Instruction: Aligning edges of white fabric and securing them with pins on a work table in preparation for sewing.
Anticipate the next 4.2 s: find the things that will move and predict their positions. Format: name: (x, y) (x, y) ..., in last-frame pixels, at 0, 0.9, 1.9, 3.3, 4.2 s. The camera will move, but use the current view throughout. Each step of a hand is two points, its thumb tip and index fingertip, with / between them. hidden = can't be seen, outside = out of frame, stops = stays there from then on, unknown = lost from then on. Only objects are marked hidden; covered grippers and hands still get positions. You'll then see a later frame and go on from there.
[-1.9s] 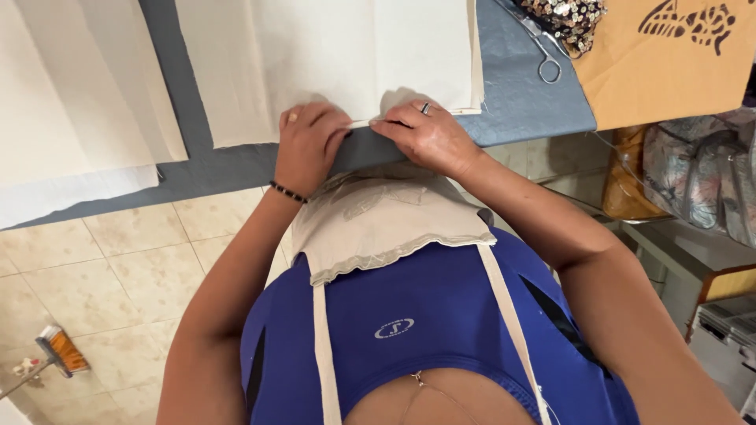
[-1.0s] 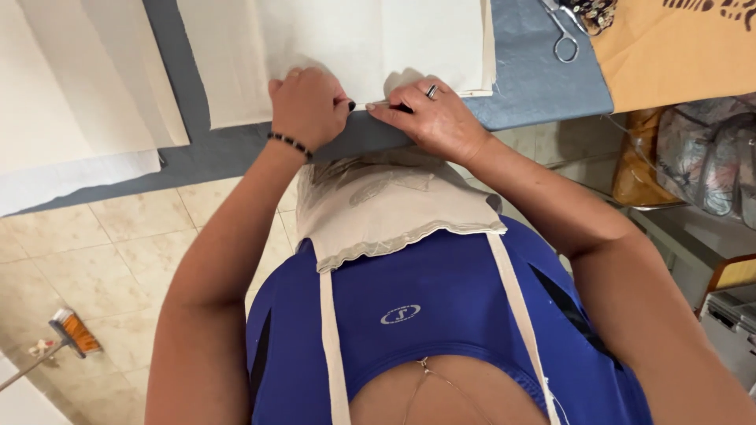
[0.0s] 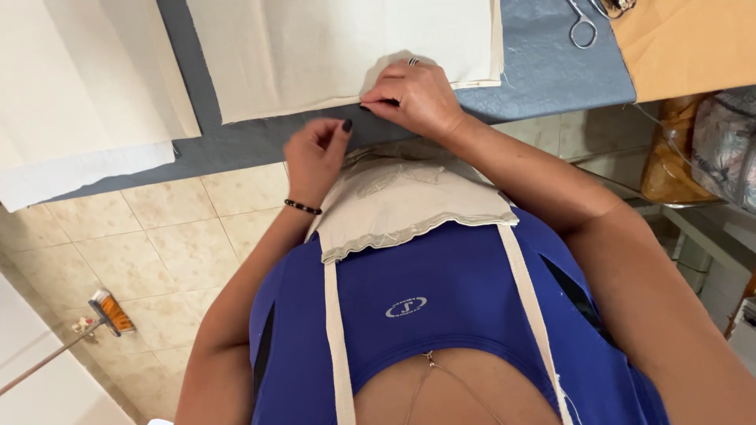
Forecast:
white fabric piece: (348, 50) (351, 29) outside outside outside
left hand: (344, 122)/(346, 124) (361, 98)/(359, 110) (349, 100)/(354, 114) (362, 99)/(362, 114) (366, 97)/(366, 120)
right hand: (367, 97)/(367, 100) (369, 101)/(373, 101) (368, 94)/(369, 90) (405, 83)/(399, 76) outside

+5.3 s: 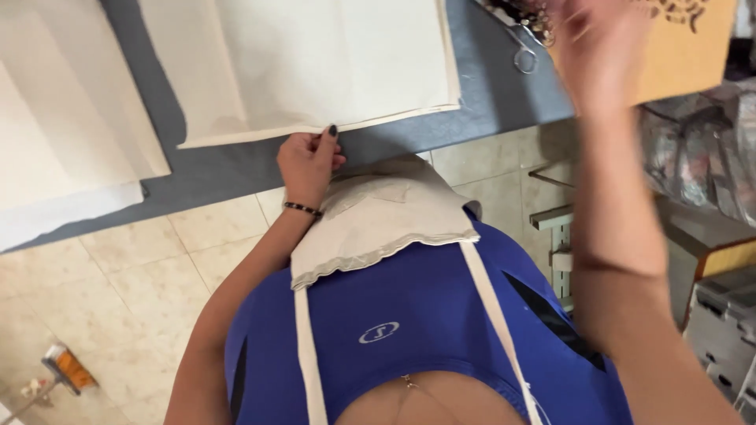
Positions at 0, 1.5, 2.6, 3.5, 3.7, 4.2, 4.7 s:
white fabric piece: (305, 59) (310, 84) (307, 77) (291, 66) (280, 84) (262, 79) (268, 82)
left hand: (329, 131)/(331, 143) (345, 137)/(349, 158) (336, 128)/(340, 146) (210, 160)/(215, 151) (206, 152)/(220, 148) (193, 135)/(202, 141) (230, 128)/(235, 135)

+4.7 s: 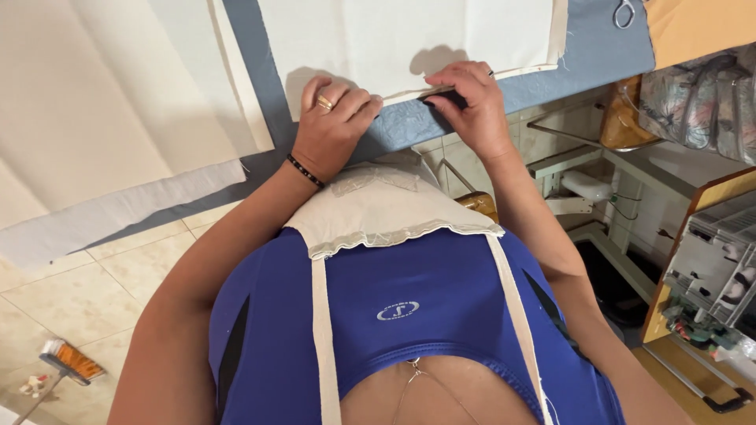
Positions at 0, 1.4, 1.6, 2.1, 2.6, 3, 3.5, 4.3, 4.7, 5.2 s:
white fabric piece: (408, 42) (411, 39) (411, 22) (407, 32) (411, 39) (411, 44) stops
left hand: (367, 96)/(374, 104) (371, 92)/(361, 100) (367, 90)/(355, 104) (362, 92)/(351, 108) (354, 92)/(347, 112) (356, 91)/(348, 111) (363, 92)/(354, 103) (313, 112)/(323, 115) (306, 108)/(310, 122) (306, 109)/(302, 117)
right hand: (426, 97)/(427, 82) (406, 93)/(419, 93) (408, 90)/(422, 91) (427, 89)/(427, 87) (425, 89)/(410, 99) (422, 93)/(393, 102) (409, 101)/(388, 104) (360, 109)/(350, 107) (352, 115)/(347, 112) (347, 110)/(353, 113)

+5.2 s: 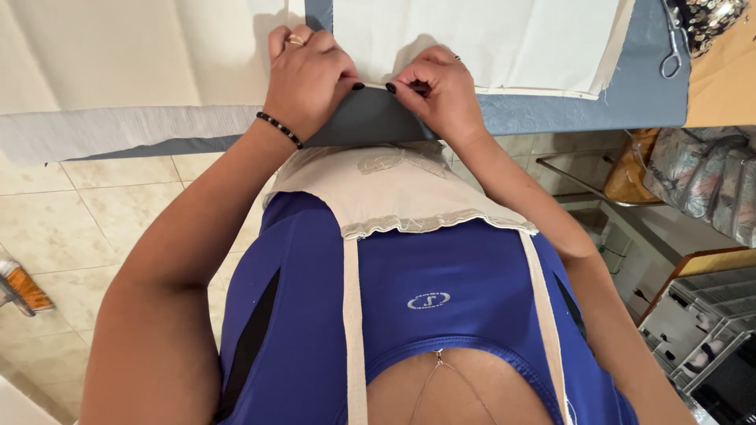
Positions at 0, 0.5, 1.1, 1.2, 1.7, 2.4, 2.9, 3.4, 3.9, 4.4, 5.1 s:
white fabric piece: (475, 42) (478, 38) (486, 25) (487, 26) (486, 26) (491, 37) (480, 45) (477, 46) (479, 48) (479, 34) outside
left hand: (354, 76)/(348, 83) (339, 74)/(326, 88) (342, 78)/(340, 83) (343, 89)/(341, 85) (325, 73)/(320, 84) (364, 113)/(371, 98) (407, 141)/(391, 87) (407, 141)/(396, 85) (408, 140)/(394, 86) (409, 144)/(397, 86) (424, 136)/(411, 79)
right hand: (395, 86)/(401, 90) (409, 81)/(407, 76) (411, 93)/(377, 90) (399, 100)/(386, 94) (419, 93)/(367, 90) (384, 91)/(387, 91) (430, 68)/(414, 55) (467, 100)/(440, 92) (434, 104)/(405, 94) (439, 103)/(415, 91) outside

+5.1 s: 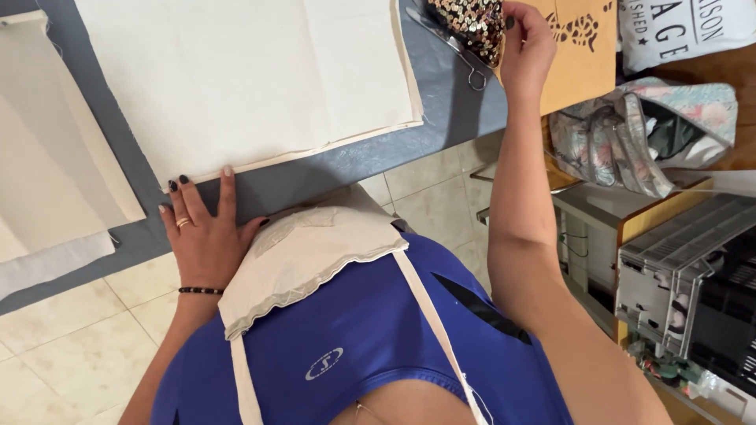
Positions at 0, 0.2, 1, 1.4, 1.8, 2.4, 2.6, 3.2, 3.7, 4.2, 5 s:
white fabric piece: (254, 73) (253, 72) (263, 87) (271, 108) (275, 119) (279, 115) (273, 111) (285, 96) (288, 100) (284, 90) (278, 93)
left hand: (267, 214)/(226, 171) (267, 214)/(226, 170) (266, 214)/(226, 172) (264, 217)/(225, 174) (267, 221)/(223, 180) (263, 232)/(222, 187) (252, 225)/(201, 193) (197, 194)/(163, 191) (187, 200)/(155, 197) (171, 202)/(155, 199) (206, 183)/(200, 188)
right hand: (516, 23)/(506, 9) (504, 25)/(496, 15) (509, 19)/(501, 28) unknown

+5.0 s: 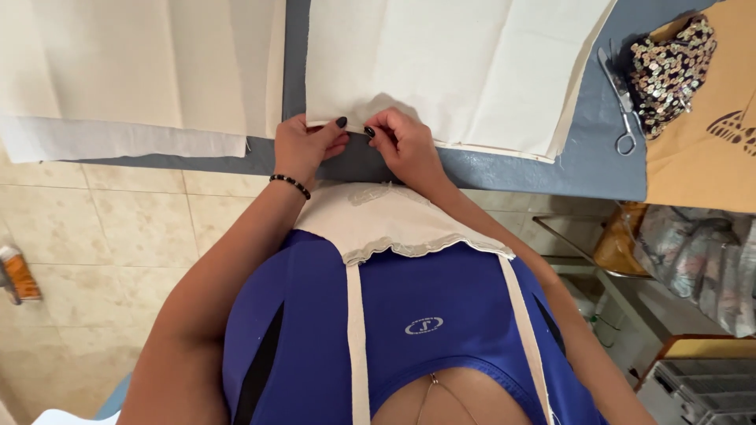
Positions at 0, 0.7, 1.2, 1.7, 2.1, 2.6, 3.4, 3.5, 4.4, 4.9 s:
white fabric piece: (449, 68) (444, 56) (442, 52) (441, 52) (444, 51) (456, 59) (457, 61) (455, 61) (458, 55) (451, 58)
sewing pin: (369, 138) (346, 134) (348, 129) (344, 130) (338, 130) (341, 132) (342, 132) (339, 131) (349, 129) (348, 133)
left hand: (346, 121)/(334, 123) (326, 119)/(322, 130) (319, 123)/(319, 106) (318, 118)/(310, 123) (320, 121)/(300, 108) (316, 124)/(301, 113) (327, 131)/(312, 115) (327, 126)/(316, 114) (340, 129)/(326, 116) (346, 129)/(332, 113)
right hand: (370, 129)/(369, 129) (348, 135)/(350, 128) (348, 131)/(351, 124) (353, 133)/(346, 131) (349, 135)/(335, 129) (349, 136)/(340, 130) (349, 134)/(344, 131) (349, 135)/(344, 132) (350, 131)/(353, 127) (353, 130)/(354, 127)

